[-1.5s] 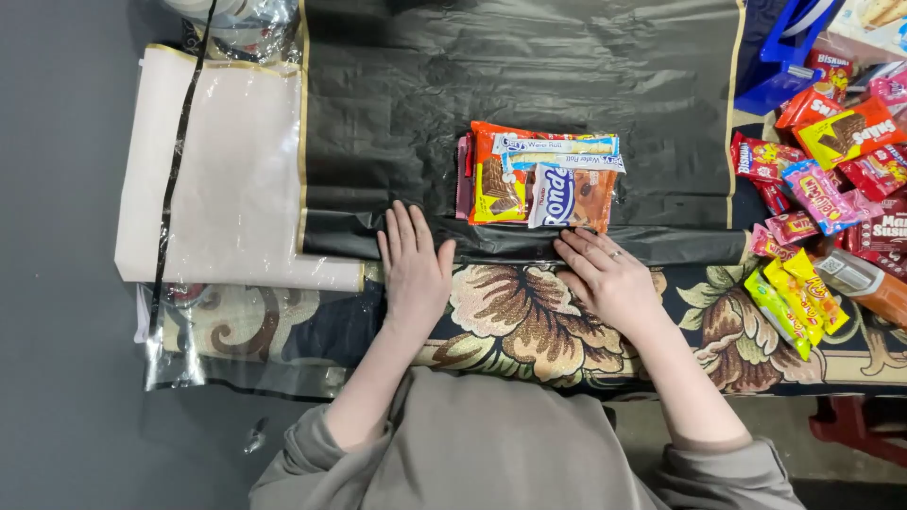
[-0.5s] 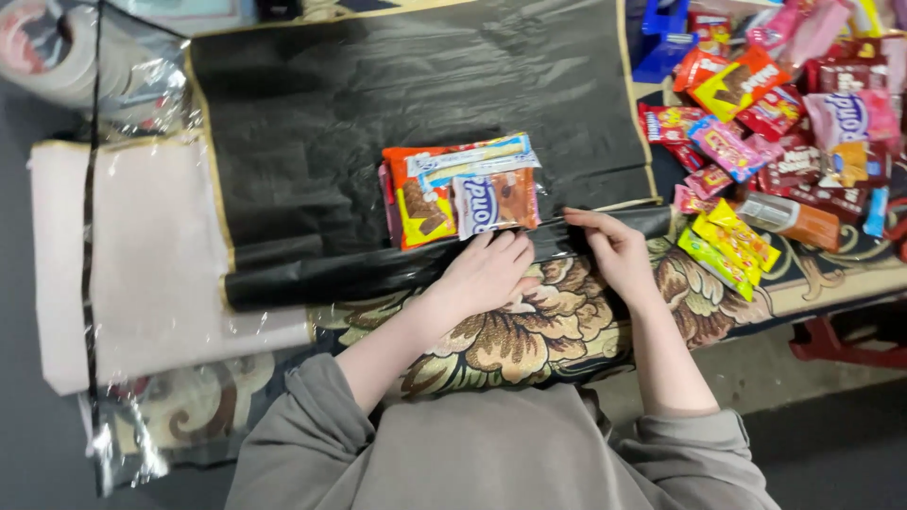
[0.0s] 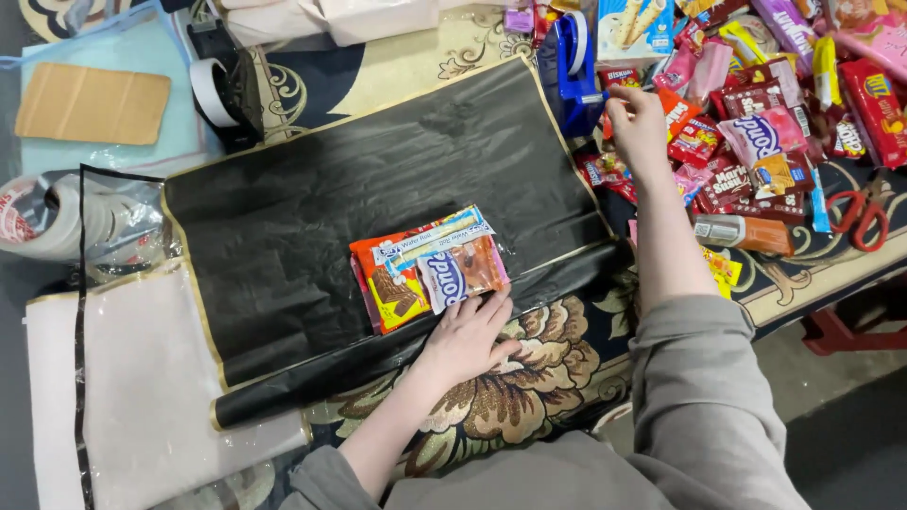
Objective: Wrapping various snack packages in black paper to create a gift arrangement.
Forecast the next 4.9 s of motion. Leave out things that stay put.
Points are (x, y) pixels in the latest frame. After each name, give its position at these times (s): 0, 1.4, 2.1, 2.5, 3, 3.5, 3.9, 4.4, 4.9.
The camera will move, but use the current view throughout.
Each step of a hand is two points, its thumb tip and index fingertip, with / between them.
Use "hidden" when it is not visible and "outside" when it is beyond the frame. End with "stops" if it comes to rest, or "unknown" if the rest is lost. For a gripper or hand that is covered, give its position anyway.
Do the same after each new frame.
piece of clear tape: hidden (583, 158) (511, 274) (511, 276) (509, 276) (510, 274) (512, 268) hidden hidden
right hand: (613, 100)/(605, 90) (597, 151)/(588, 150) (527, 268)/(518, 267) (525, 269)/(516, 269) (517, 274)/(512, 273) (512, 272)/(533, 263) (511, 261)/(529, 263) (607, 90)/(603, 82) (587, 81)/(591, 88)

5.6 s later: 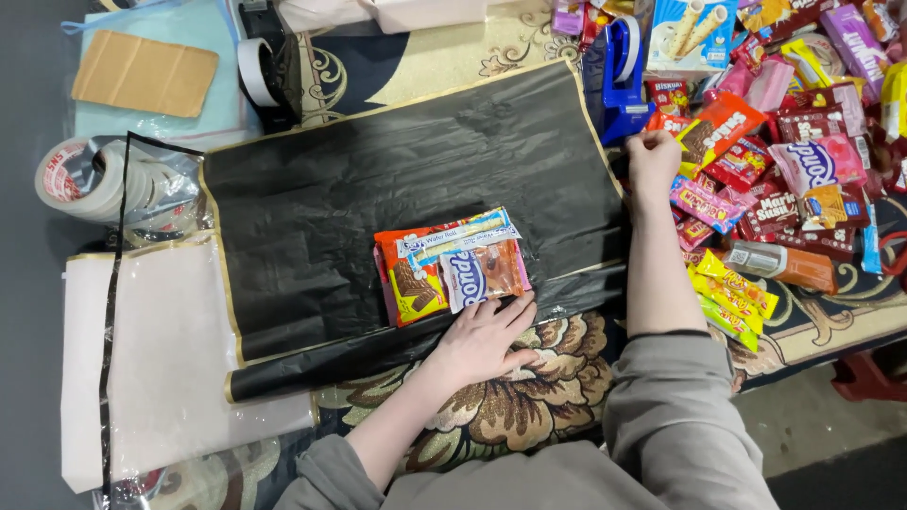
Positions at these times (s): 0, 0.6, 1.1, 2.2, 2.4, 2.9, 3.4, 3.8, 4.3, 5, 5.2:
black wrapping paper with gold border: (411, 220) (425, 209) (420, 213) (424, 208) (424, 207) (422, 207) (424, 206) (426, 208) (424, 212) (417, 215) (416, 216)
piece of clear tape: (624, 144) (540, 296) (449, 332) (391, 320) (390, 319) (390, 316) (393, 319) hidden hidden hidden hidden
left hand: (541, 355)/(532, 308) (536, 352)/(525, 304) (377, 318)/(370, 319) (387, 312)/(385, 313) (383, 310)/(379, 311) (387, 311)/(377, 313) (385, 308)/(379, 308) (392, 321)/(389, 318) (391, 323)/(387, 314) (402, 340)/(402, 335) (402, 331)/(401, 327)
right hand: (633, 139)/(635, 140) (560, 284)/(562, 287) (462, 324)/(458, 324) (398, 336)/(397, 325) (402, 336)/(394, 322) (412, 354)/(391, 321) (419, 361)/(399, 324) (431, 357)/(405, 326) (559, 322)/(534, 290) (524, 308)/(521, 303) (520, 300)/(518, 293)

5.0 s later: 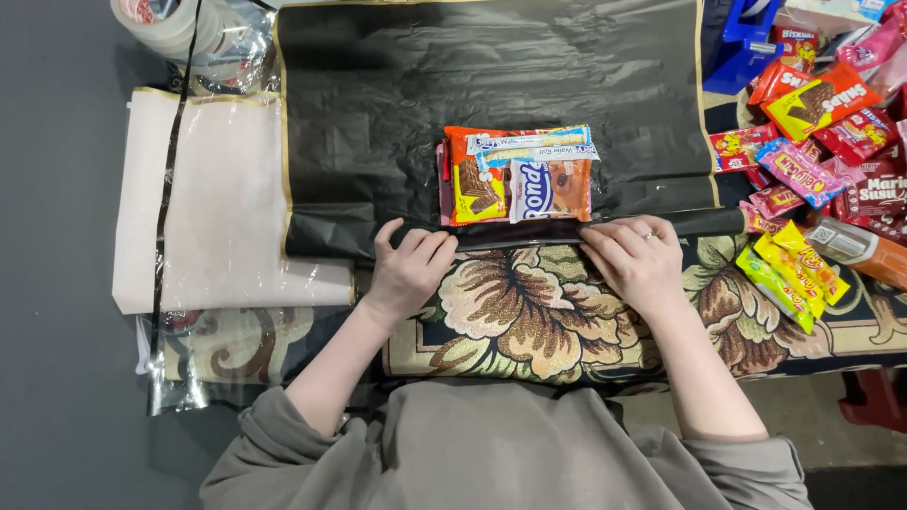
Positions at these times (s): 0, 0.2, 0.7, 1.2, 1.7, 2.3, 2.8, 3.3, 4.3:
left hand: (452, 247)/(452, 243) (454, 238)/(454, 233) (457, 234)/(458, 216) (477, 229)/(488, 209) (519, 204)/(518, 178) (529, 199)/(531, 169) (535, 217)/(530, 203) (535, 215)/(530, 200) (502, 160)/(501, 148)
right hand: (584, 239)/(583, 234) (582, 231)/(582, 223) (555, 222)/(549, 217) (553, 213)/(550, 213) (547, 213)/(550, 213) (548, 209)/(553, 208) (568, 215)/(573, 203) (533, 217)/(533, 196) (546, 211)/(528, 161)

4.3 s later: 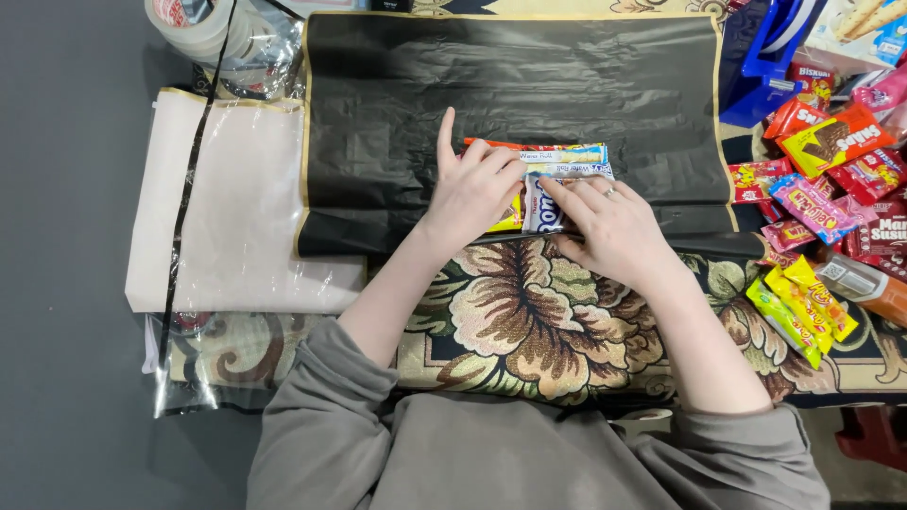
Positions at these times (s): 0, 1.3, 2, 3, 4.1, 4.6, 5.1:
piece of clear tape: hidden hidden hidden hidden (756, 106) (751, 115) (591, 223)
left hand: (521, 178)/(522, 167) (555, 235)/(557, 220) (551, 220)/(550, 214) stops
right hand: (562, 231)/(548, 181) (559, 228)/(574, 210) (600, 223)/(602, 215) (784, 82)/(787, 75) (758, 105)/(762, 107) (755, 120)/(757, 114) (600, 230)/(601, 215)

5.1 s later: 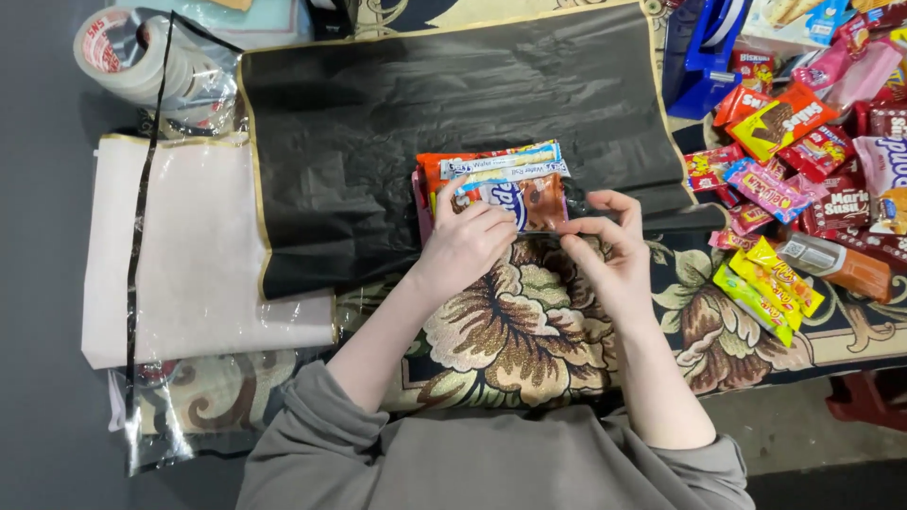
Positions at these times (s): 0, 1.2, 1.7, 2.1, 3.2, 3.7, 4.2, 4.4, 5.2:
piece of clear tape: hidden hidden hidden hidden hidden hidden (711, 90) (707, 100) (550, 219)
left hand: (516, 231)/(515, 229) (510, 231)/(539, 221) (511, 231)/(539, 218) (511, 231)/(540, 218) (507, 226)/(533, 212) (510, 232)/(529, 214) (512, 229)/(532, 207) (513, 231)/(531, 208) (472, 254)/(462, 241)
right hand: (565, 239)/(564, 224) (584, 235)/(575, 222) (562, 232)/(559, 223) (558, 226)/(557, 212) (682, 139)/(685, 124) (720, 67)/(729, 69) (714, 96)/(714, 96) (715, 102)/(712, 102) (571, 219)/(559, 212)

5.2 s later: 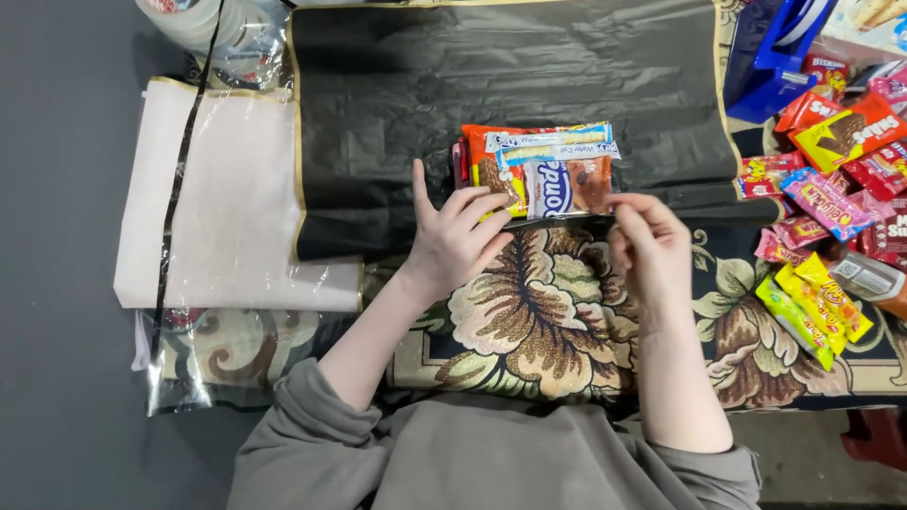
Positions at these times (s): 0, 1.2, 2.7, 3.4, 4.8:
piece of clear tape: (601, 203) (558, 215) (561, 212) hidden hidden
left hand: (515, 229)/(507, 215) (528, 216)/(528, 210) (529, 214)/(531, 209) (487, 228)/(479, 210) (487, 237)/(480, 231)
right hand: (624, 205)/(611, 197) (578, 212)/(576, 205) (572, 216)/(570, 204) (550, 226)/(551, 205) (794, 68)/(801, 74)

